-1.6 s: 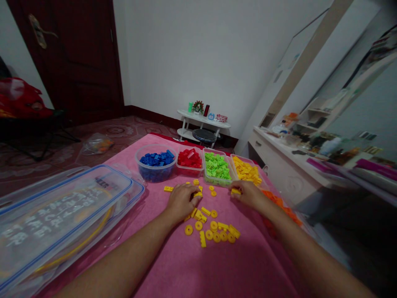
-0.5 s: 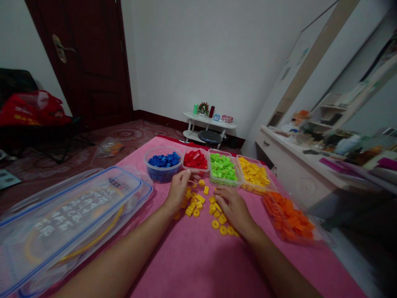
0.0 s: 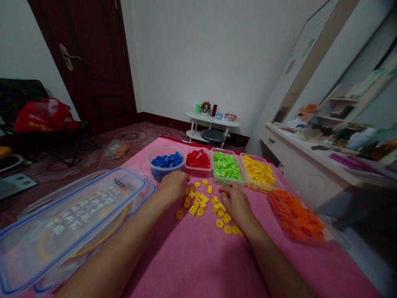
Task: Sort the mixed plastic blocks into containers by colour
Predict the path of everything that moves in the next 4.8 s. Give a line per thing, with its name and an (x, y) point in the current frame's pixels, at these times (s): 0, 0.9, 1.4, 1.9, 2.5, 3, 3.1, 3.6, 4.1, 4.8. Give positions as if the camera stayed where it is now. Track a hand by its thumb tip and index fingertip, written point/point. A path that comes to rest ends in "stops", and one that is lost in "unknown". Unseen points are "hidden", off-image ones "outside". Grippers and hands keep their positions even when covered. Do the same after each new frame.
handful of yellow blocks: hidden (213, 188) (243, 182) hidden hidden hidden hidden hidden hidden hidden
handful of yellow blocks: hidden hidden hidden (208, 185) (206, 179) (205, 182) (205, 183) (203, 182) (227, 169) hidden
left hand: (188, 184)/(190, 182) (215, 182)/(211, 175) (208, 178)/(209, 176) (201, 186)/(206, 178) (193, 187)/(199, 185) (186, 188)/(192, 187) (190, 184)/(194, 182) (202, 179)/(202, 177) (198, 178)/(200, 176) (204, 208)/(209, 201)
right hand: (225, 194)/(219, 191) (217, 187)/(211, 182) (243, 169)/(242, 172) unknown

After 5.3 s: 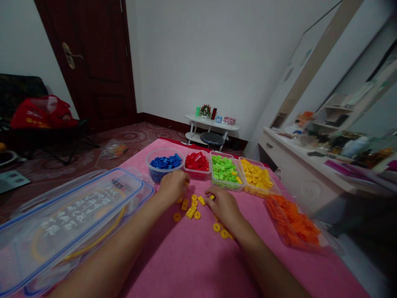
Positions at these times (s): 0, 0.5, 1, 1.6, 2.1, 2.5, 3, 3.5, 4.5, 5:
handful of yellow blocks: hidden hidden (209, 190) (227, 188) (251, 177) hidden hidden hidden hidden hidden
handful of yellow blocks: hidden hidden hidden hidden hidden hidden hidden (194, 181) (251, 176) hidden
left hand: (184, 185)/(188, 184) (178, 200)/(178, 197) (208, 188)/(210, 187) (212, 190)/(215, 181) (201, 193)/(203, 190) unknown
right hand: (208, 199)/(206, 194) (202, 204)/(204, 194) (217, 181)/(206, 187) (229, 179)/(226, 179) (248, 166)/(247, 166) (220, 195)/(215, 188) (223, 207)/(219, 204) (221, 201)/(220, 196) (257, 167)/(251, 169) (237, 178)/(242, 177)

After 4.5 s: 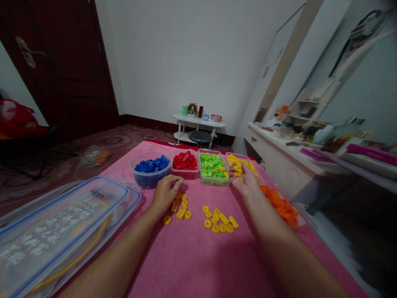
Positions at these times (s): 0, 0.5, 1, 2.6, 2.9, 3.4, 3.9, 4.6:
handful of yellow blocks: hidden hidden hidden hidden hidden (208, 201) (209, 199) (215, 197)
left hand: (183, 181)/(185, 182) (182, 185)/(183, 190) (181, 184)/(183, 190) (184, 184)/(187, 186) (197, 201)/(199, 195) (203, 215)/(206, 206) (201, 193)/(201, 188) unknown
right hand: (241, 161)/(236, 163) (225, 174)/(229, 172) (220, 170)/(222, 167) (223, 213)/(220, 201) (233, 226)/(230, 218) (215, 203)/(208, 196) (207, 201)/(204, 192) (211, 197)/(207, 190)

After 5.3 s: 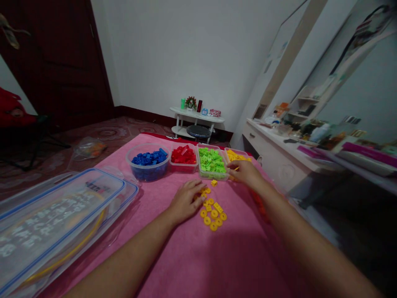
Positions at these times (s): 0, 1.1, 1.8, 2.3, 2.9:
handful of yellow blocks: (207, 191) (205, 188) (230, 165) hidden hidden
left hand: (204, 197)/(208, 186) (196, 183)/(198, 177) (198, 184)/(200, 178) (198, 183)/(200, 179) (197, 183)/(201, 181)
right hand: (230, 171)/(227, 168) (203, 193)/(198, 185) (225, 168)/(223, 162) (250, 171)/(251, 172) (242, 167)/(242, 167)

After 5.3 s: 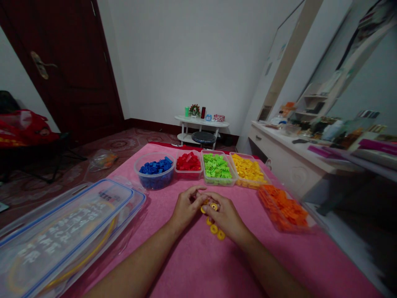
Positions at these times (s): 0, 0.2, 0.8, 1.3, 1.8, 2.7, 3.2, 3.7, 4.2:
handful of yellow ring blocks: (210, 207) (222, 188) (248, 166) hidden hidden hidden hidden hidden hidden
handful of yellow blocks: hidden (221, 217) (221, 217) (219, 217) (218, 219) (219, 215) (221, 207) (218, 203) (213, 198)
left hand: (206, 195)/(206, 189) (201, 190)/(205, 188) (200, 190)/(205, 190) (216, 215)/(218, 208) (205, 208)/(206, 207) (201, 200)/(201, 198) (199, 209)/(202, 207) (197, 220)/(201, 222) (208, 190)/(206, 187)
right hand: (205, 206)/(200, 195) (220, 187)/(216, 178) (244, 166)/(242, 160) (224, 214)/(220, 209) (225, 218)/(215, 214) (223, 218)/(216, 213) (221, 209)/(216, 204) unknown

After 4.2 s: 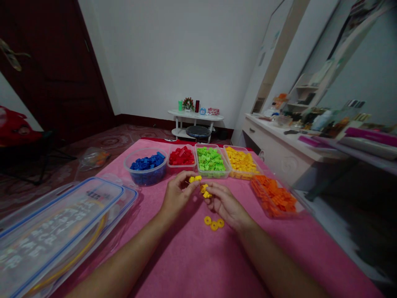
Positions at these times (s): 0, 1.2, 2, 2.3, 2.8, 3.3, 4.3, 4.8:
four yellow ring blocks: (215, 223) (215, 223) (215, 223) (215, 216) (216, 208) (231, 156) hidden hidden
left hand: (200, 183)/(199, 180) (204, 196)/(206, 192) (202, 197)/(204, 193) (202, 197)/(204, 193) (202, 196)/(204, 193) (201, 196)/(204, 192) (195, 193)/(202, 192) (195, 191)/(201, 190)
right hand: (206, 188)/(203, 187) (243, 136)/(239, 140) (227, 221)/(220, 219) (221, 215)/(210, 209) (216, 213)/(210, 213) (228, 160)/(229, 153) (205, 197)/(203, 198) (206, 193)/(205, 194)

